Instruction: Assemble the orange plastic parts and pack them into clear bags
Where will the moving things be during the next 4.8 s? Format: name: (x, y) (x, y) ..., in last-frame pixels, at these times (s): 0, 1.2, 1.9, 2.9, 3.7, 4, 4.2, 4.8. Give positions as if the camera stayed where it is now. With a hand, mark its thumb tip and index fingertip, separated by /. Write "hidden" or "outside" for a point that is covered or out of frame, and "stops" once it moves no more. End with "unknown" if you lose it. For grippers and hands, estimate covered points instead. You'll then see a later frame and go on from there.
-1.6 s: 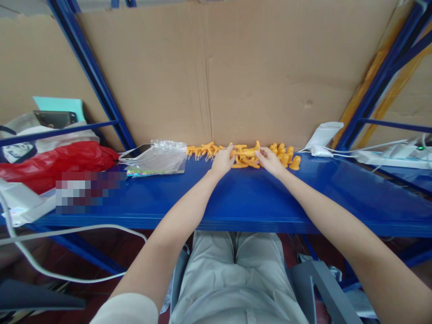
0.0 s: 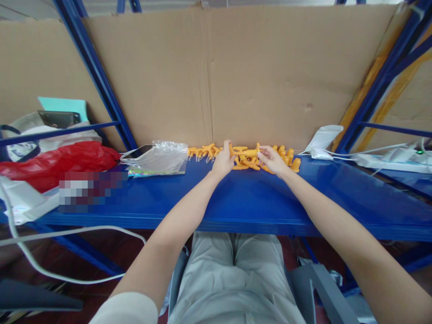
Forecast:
orange bell-shaped plastic sleeve: (251, 153) (252, 154) (253, 152) (254, 153) (254, 153) (255, 152) (255, 151) (260, 155)
right hand: (254, 152)/(256, 150) (255, 151)/(254, 150) (255, 154)/(255, 147) (259, 149)/(255, 151) (257, 148)/(257, 150) (258, 148)/(258, 149) (257, 150)/(259, 148) (261, 159)/(259, 153)

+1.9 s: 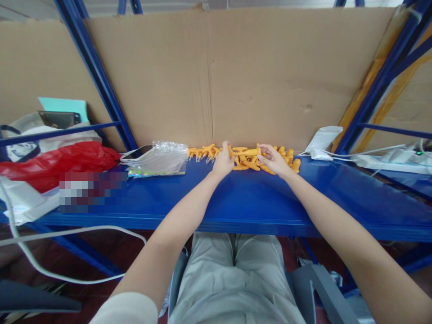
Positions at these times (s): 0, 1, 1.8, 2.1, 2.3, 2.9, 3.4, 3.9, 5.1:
orange bell-shaped plastic sleeve: (253, 152) (254, 154) (254, 153) (255, 152) (255, 152) (260, 156) (276, 144) (296, 152) hidden
right hand: (255, 155)/(254, 147) (259, 149)/(255, 152) (257, 149)/(257, 151) (258, 148)/(258, 149) (257, 151)/(259, 149) (261, 160)/(259, 153) (271, 148)/(274, 138) (289, 156)/(298, 147) (257, 155)/(259, 163)

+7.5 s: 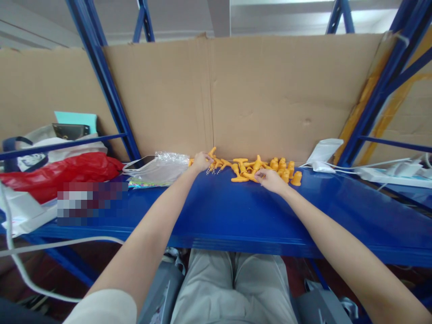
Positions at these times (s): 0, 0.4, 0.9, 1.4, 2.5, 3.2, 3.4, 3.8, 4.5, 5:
orange T-handle corkscrew: (240, 179) (240, 179) (240, 179) (232, 174) (236, 162) (234, 165) (233, 166) (229, 164) stops
left hand: (211, 160)/(211, 162) (212, 166)/(212, 167) (219, 162)/(219, 159) (236, 182)/(243, 177) (233, 162)/(238, 163) (236, 170)/(236, 158) (235, 171)/(236, 159) (231, 165)/(232, 158) (229, 165)/(226, 153) (229, 165)/(226, 154)
right hand: (253, 176)/(254, 180) (255, 176)/(254, 180) (256, 176)/(255, 180) (257, 177)/(256, 181) (245, 165)/(242, 155) (255, 165)/(246, 160) (253, 165)/(245, 162) (251, 164)/(248, 156) stops

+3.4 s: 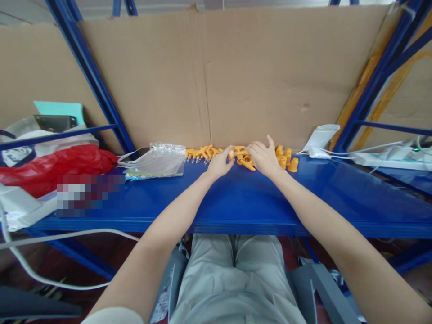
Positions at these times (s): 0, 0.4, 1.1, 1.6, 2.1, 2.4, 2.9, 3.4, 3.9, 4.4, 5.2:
orange bell-shaped plastic sleeve: (244, 152) (247, 150) (243, 150) (244, 151) (243, 153) (244, 153) (245, 150) (243, 151) (244, 152) (248, 152) (253, 154)
orange T-handle corkscrew: (231, 155) (226, 152) (224, 150) stops
left hand: (232, 160)/(233, 148) (229, 154)/(229, 148) (226, 154)/(223, 142) (226, 154)/(223, 143) (225, 155)/(223, 140) (225, 155)/(223, 141) (226, 154)/(222, 138) (224, 154)/(222, 140) stops

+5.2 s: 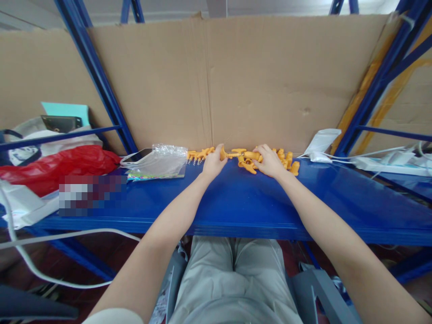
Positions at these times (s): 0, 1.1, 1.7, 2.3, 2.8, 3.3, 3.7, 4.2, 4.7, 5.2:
orange bell-shaped plastic sleeve: (254, 157) (262, 156) (289, 155) (289, 159) hidden hidden hidden hidden hidden hidden
orange T-handle corkscrew: (224, 155) (224, 155) (224, 156) (223, 156) (227, 156) (239, 158) (247, 155) (247, 154) (245, 151) (221, 145)
left hand: (225, 158)/(222, 145) (225, 158)/(221, 147) (225, 159)/(221, 146) (225, 159)/(222, 146) (226, 159)/(226, 145) (235, 163)/(241, 148) (250, 170)/(249, 166) (251, 174)/(249, 172) (245, 165)/(245, 166) (224, 155)/(224, 156)
right hand: (254, 160)/(250, 152) (256, 157)/(253, 152) (287, 159)/(288, 155) (285, 168)/(287, 163) (261, 152)/(258, 154) (241, 167)/(244, 171) (245, 162)/(248, 163) (245, 161)/(249, 162) (252, 161)/(250, 163) (262, 164)/(258, 166)

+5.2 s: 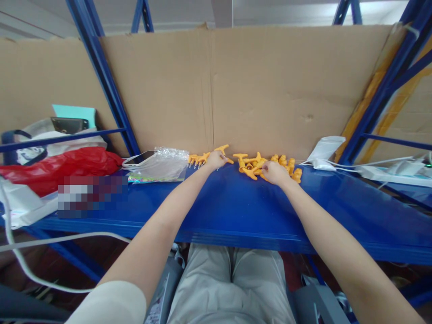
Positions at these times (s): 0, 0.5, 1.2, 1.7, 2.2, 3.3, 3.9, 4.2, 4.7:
orange bell-shaped plastic sleeve: hidden hidden hidden (253, 171) (248, 169) (248, 164) (248, 163) (250, 162) (251, 160)
orange T-handle corkscrew: (250, 175) (250, 175) (249, 175) (242, 175) (235, 170) (230, 162) stops
left hand: (226, 159)/(225, 161) (221, 167)/(221, 168) (249, 174)/(250, 171) (244, 172)/(241, 172) (235, 170)/(235, 170) (231, 164)/(232, 154) stops
right hand: (264, 170)/(260, 172) (255, 176)/(251, 174) (251, 178)/(247, 172) (252, 179)/(247, 173) (250, 168)/(250, 159) (250, 160)/(248, 164) (249, 162)/(250, 162) (252, 163)/(251, 158) (254, 163)/(250, 156)

